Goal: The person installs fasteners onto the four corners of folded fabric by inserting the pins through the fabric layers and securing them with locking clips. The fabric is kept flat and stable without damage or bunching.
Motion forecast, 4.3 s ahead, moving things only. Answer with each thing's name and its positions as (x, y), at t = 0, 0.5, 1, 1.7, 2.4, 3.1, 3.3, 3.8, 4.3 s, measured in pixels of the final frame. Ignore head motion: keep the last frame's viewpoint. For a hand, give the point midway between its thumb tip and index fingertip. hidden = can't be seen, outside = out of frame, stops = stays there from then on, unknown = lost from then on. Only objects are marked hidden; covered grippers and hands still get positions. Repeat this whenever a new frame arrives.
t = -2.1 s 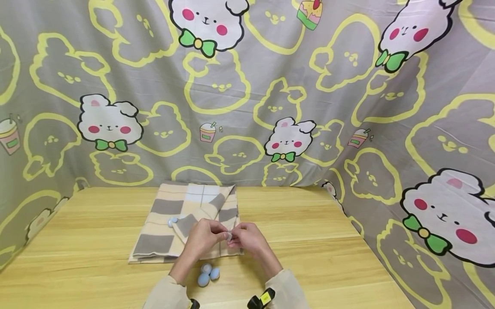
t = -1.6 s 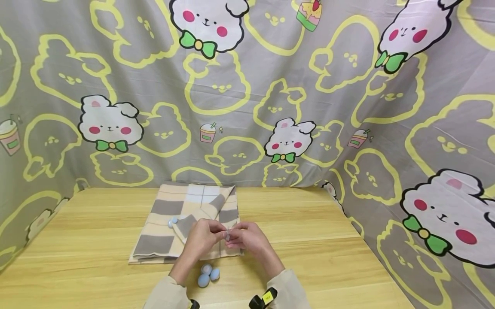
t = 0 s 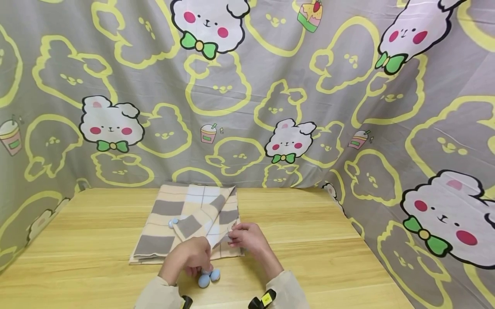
round blue fastener cap: (207, 270) (208, 264) (212, 232) (220, 223) (222, 223) (225, 225) stops
left hand: (207, 270) (208, 263) (215, 236) (219, 222) (222, 224) (226, 227) stops

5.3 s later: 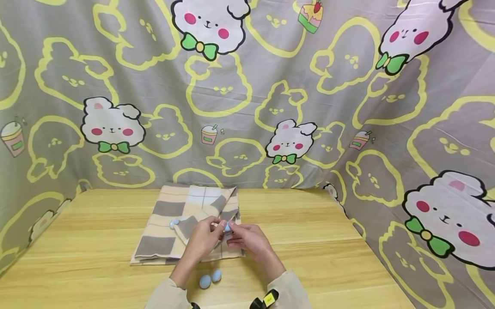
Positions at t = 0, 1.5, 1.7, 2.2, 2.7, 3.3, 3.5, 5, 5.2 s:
round blue fastener cap: (227, 227) (226, 227) (225, 229) (217, 221) (185, 216) (184, 219) hidden (185, 219) (185, 219)
left hand: (225, 225) (224, 240) (225, 240) (213, 227) (180, 224) (175, 225) (186, 224) (217, 252) (216, 248)
right hand: (227, 228) (227, 230) (227, 232) (229, 233) (231, 233) (231, 233) (231, 234) (236, 253) (236, 246)

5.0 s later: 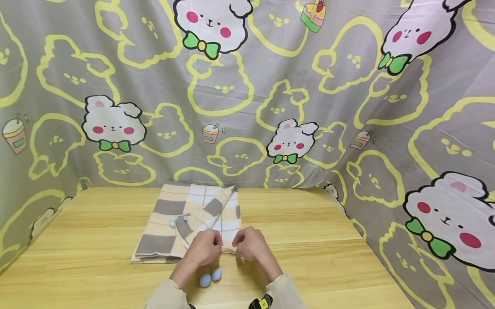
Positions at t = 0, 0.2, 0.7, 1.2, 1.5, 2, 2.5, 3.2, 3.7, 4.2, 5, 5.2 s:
small blue fastener pin: hidden hidden hidden hidden hidden (255, 249) (254, 241) (253, 230) (235, 234) (234, 233) hidden hidden
left hand: (218, 251) (217, 247) (218, 242) (231, 239) (229, 235) (224, 229) (223, 229) (224, 229) (224, 230) (225, 231) stops
right hand: (237, 253) (236, 245) (238, 238) (236, 236) (239, 231) (256, 247) (259, 250) (250, 236) (234, 240) stops

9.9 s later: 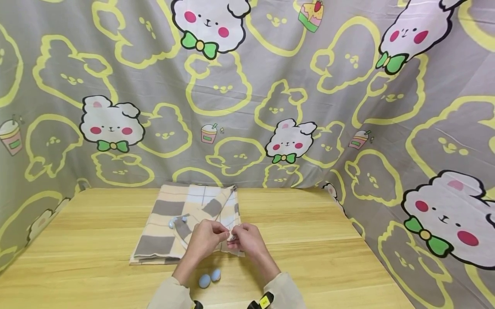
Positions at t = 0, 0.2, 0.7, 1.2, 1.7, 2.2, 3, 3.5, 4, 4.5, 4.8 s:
round blue fastener cap: (204, 281) (204, 281) (204, 281) (204, 281) (204, 282) (203, 282) (204, 241) (210, 234) (212, 225) (221, 223) (223, 223)
left hand: (229, 237) (228, 235) (228, 235) (214, 247) (207, 278) (205, 281) (206, 253) (212, 237) (213, 227) (221, 223) (223, 222)

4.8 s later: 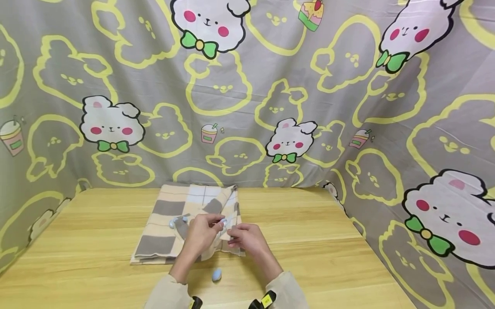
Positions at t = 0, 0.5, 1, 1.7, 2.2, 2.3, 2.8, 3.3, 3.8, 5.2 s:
round blue fastener cap: (224, 222) (224, 222) (227, 223) (227, 225) (227, 226) (227, 226) (227, 227) (227, 227) (228, 227) (187, 217)
left hand: (223, 222) (225, 222) (227, 226) (227, 226) (225, 226) (225, 226) (225, 225) (226, 226) (227, 229) (180, 224)

